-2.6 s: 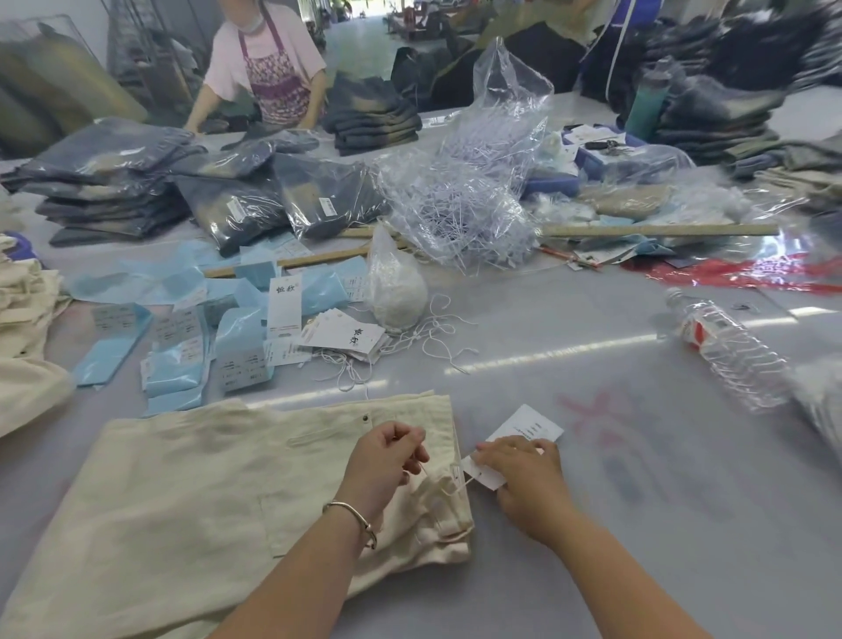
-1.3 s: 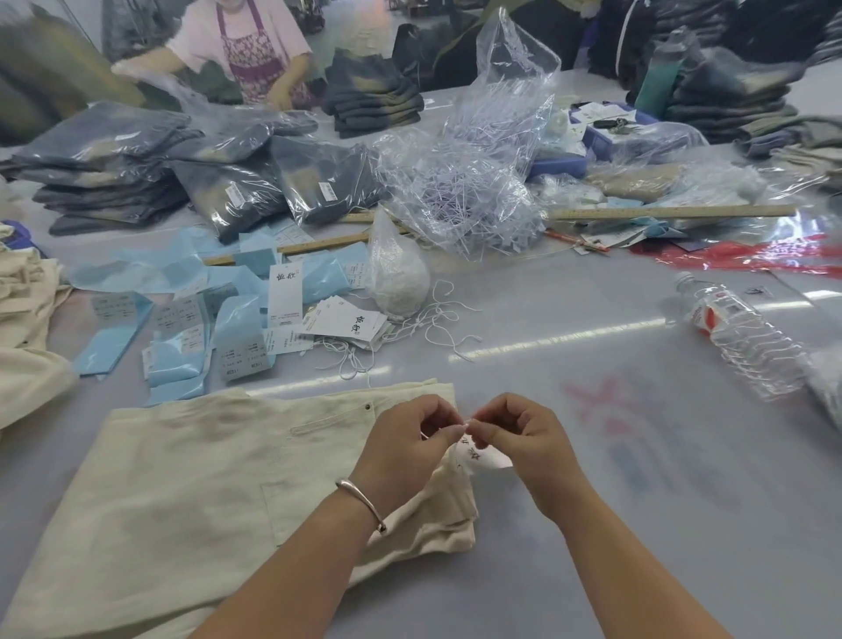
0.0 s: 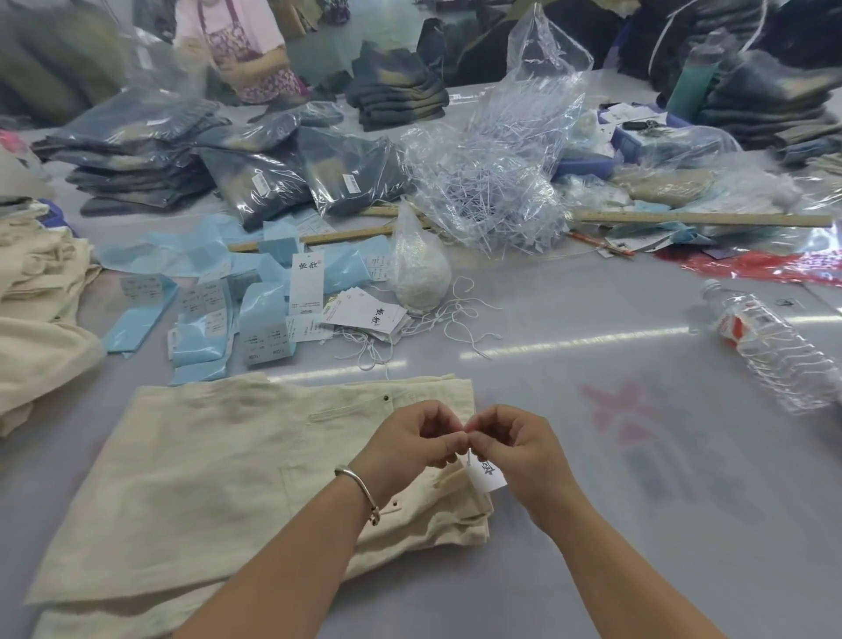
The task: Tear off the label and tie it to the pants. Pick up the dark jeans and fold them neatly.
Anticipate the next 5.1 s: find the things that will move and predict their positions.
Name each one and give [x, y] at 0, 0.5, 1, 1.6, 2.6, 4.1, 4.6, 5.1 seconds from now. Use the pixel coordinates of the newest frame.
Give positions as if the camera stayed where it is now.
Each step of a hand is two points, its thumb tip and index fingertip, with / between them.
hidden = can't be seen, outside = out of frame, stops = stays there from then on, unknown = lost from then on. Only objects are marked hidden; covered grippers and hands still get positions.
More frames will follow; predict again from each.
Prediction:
cream pants: [257, 494] [257, 494] [274, 502] [285, 472] [422, 372] stops
left hand: [464, 439]/[458, 435] [205, 480]/[215, 475] [139, 533]/[77, 538] [190, 405]/[213, 381] [547, 372]/[552, 371] outside outside outside
right hand: [471, 437]/[466, 435] [398, 404]/[401, 360] [367, 445]/[390, 411] [453, 492]/[481, 492] [711, 452]/[711, 452] outside outside outside

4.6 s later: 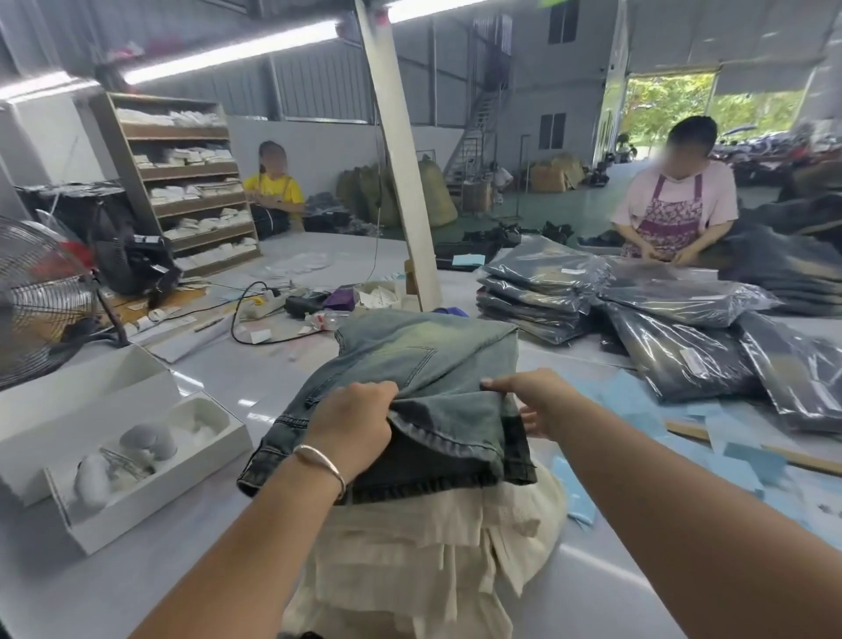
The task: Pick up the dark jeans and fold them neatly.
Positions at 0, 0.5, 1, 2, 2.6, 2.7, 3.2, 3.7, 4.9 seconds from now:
dark jeans: [401, 395] [422, 415] [418, 414] [515, 481] outside outside outside outside outside
left hand: [371, 406]/[394, 396] [408, 396]/[392, 407] [342, 395]/[312, 401] [435, 457]/[445, 449] outside outside outside outside outside
right hand: [477, 384]/[499, 390] [457, 355]/[491, 374] [464, 367]/[483, 379] [670, 549]/[604, 509] outside outside outside outside outside

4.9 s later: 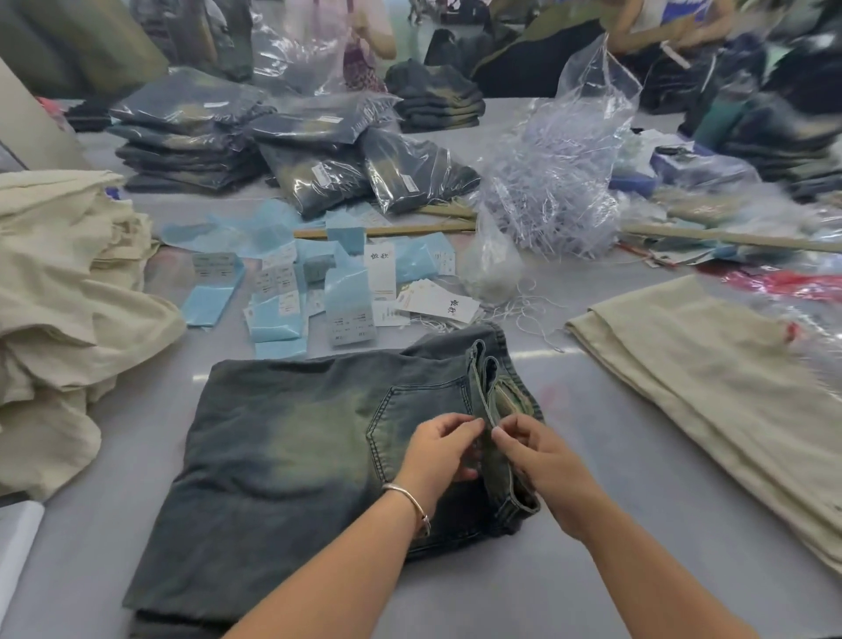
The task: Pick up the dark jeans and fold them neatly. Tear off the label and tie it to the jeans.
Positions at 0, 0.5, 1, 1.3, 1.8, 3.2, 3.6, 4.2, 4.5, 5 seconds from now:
dark jeans: [335, 468] [337, 466] [326, 469] [326, 463] [332, 465] [382, 444] stops
long blue strip of labels: [424, 257] [424, 257] [424, 257] [424, 257] [424, 257] [424, 257] [424, 257] [419, 256] [397, 238] [350, 254]
left hand: [486, 420]/[489, 428] [470, 436]/[479, 425] [472, 455]/[492, 438] [464, 450]/[493, 437] [469, 414]/[484, 426] [335, 361]/[339, 362] [334, 357]/[340, 353] [379, 317]/[381, 302] [382, 303]/[383, 300] [352, 265]/[355, 261]
right hand: [489, 431]/[493, 442] [564, 439]/[558, 445] [508, 434]/[514, 396] [514, 401]/[503, 398] [493, 413]/[491, 411] [412, 338]/[405, 331] [362, 311]/[367, 313] [424, 271]/[428, 255] [412, 245]/[413, 245] [387, 278]/[380, 270]

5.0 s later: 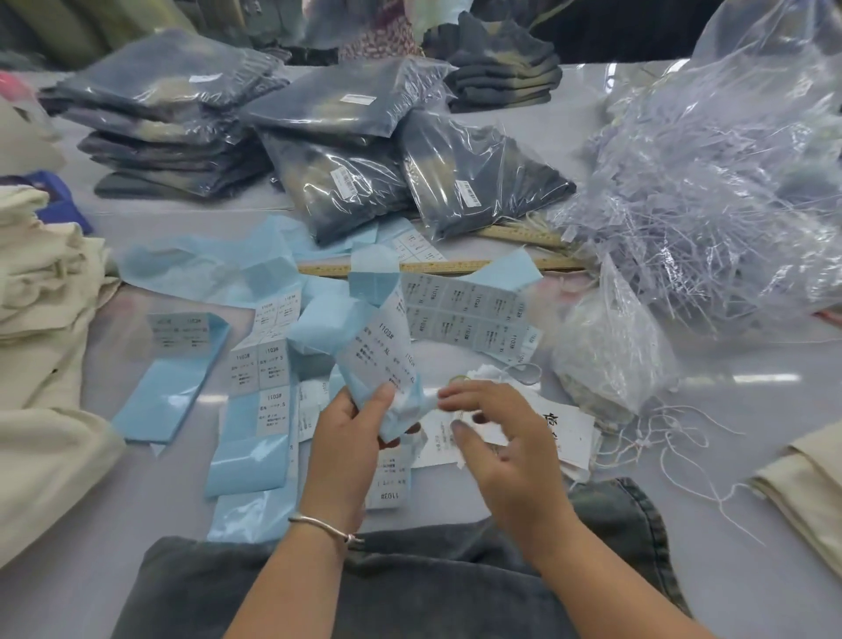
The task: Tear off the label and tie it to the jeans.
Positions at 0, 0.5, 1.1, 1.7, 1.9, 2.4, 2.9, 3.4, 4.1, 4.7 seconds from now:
long blue strip of labels: [384, 356] [425, 361] [415, 371] [408, 348] [400, 361] [409, 387] [365, 358] stops
white hang tag with black lettering: [441, 439] [441, 439] [441, 439] [441, 439] [441, 439] [441, 439] [441, 439] [441, 439] [443, 464] [451, 436]
small white sticker label: hidden hidden hidden hidden hidden hidden [335, 387] [478, 552] [396, 530] [342, 502]
left hand: [387, 381]/[392, 373] [445, 415]/[413, 355] [382, 377]/[369, 371] [454, 426]/[448, 415] [454, 424]/[449, 415] [397, 374]/[394, 380] [307, 369]/[296, 383] [475, 622]/[454, 594] [399, 560]/[396, 561] [376, 589]/[360, 521]
right hand: [452, 421]/[439, 407] [443, 403]/[447, 368] [427, 415]/[432, 364] [441, 442]/[431, 431] [438, 448]/[432, 438] [430, 444]/[418, 414] [408, 394]/[438, 438] [482, 567]/[488, 584] [434, 485]/[474, 466] [460, 457]/[466, 438]

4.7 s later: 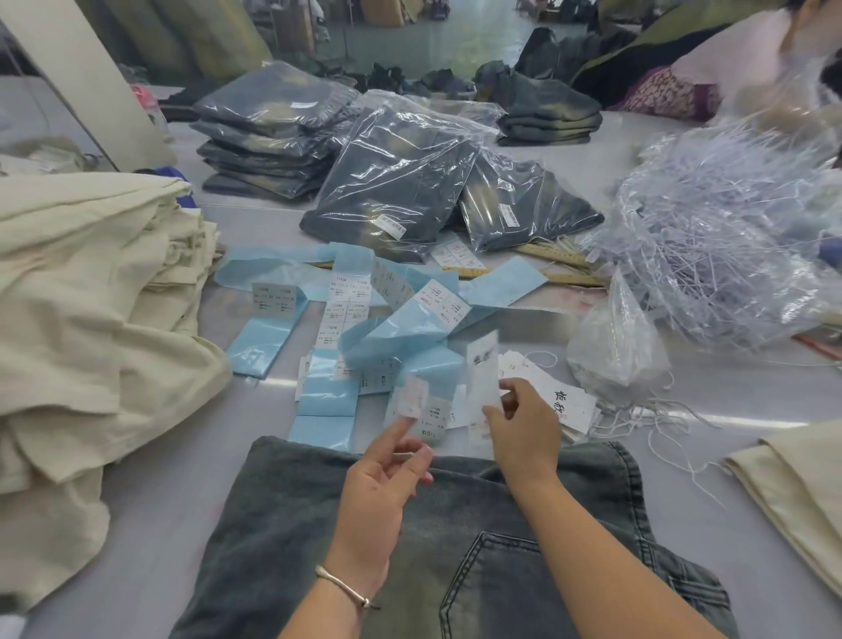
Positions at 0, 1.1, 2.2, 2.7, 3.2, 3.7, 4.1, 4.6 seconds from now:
white hang tag with black lettering: [483, 385] outside outside outside outside outside outside outside
small white sticker label: [413, 398] [539, 560] outside outside outside outside outside outside
left hand: [431, 454]/[424, 411] outside/[556, 592] outside outside outside outside outside outside
right hand: [488, 403]/[494, 390] outside outside outside outside outside outside/[805, 604] [684, 630]/[696, 574]

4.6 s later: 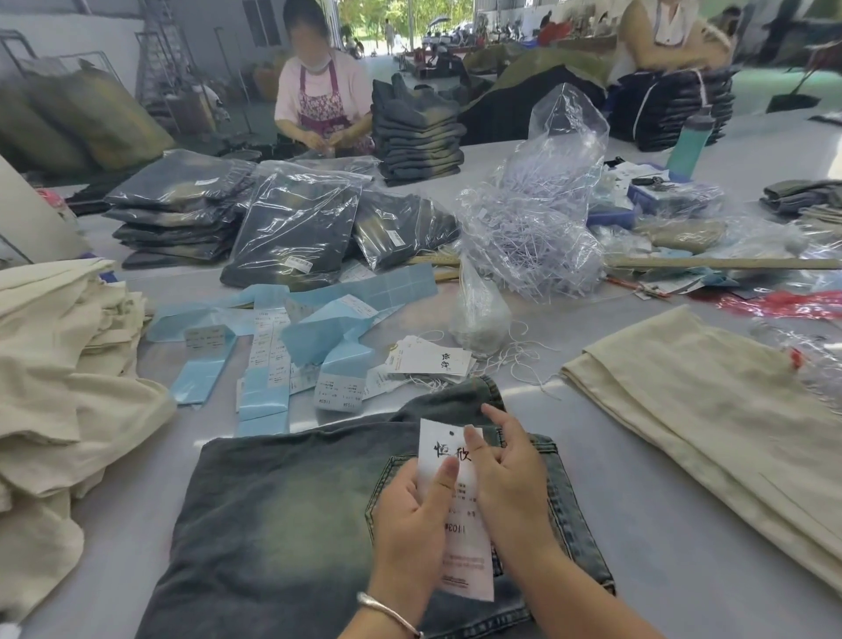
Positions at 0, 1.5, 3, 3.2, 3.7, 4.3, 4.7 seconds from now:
white hang tag with black lettering: [455, 507] [424, 430] [431, 540] [402, 517] [423, 566] [422, 524] [415, 572]
small white sticker label: [459, 509] [425, 434] [425, 555] [399, 531] [430, 577] hidden hidden
white tag string: hidden [503, 351] [482, 464] [477, 521] [460, 516] [441, 510] [501, 568]
left hand: [462, 461]/[459, 474] [405, 400]/[426, 401] [410, 487]/[419, 516] [392, 474]/[384, 496] [424, 519]/[430, 452] [408, 480]/[436, 469] [449, 475]/[455, 478]
right hand: [466, 426]/[476, 401] [480, 327]/[487, 323] [463, 450]/[445, 468] [480, 456]/[472, 473] [447, 464]/[464, 510] [441, 480]/[448, 508] [444, 482]/[441, 505]

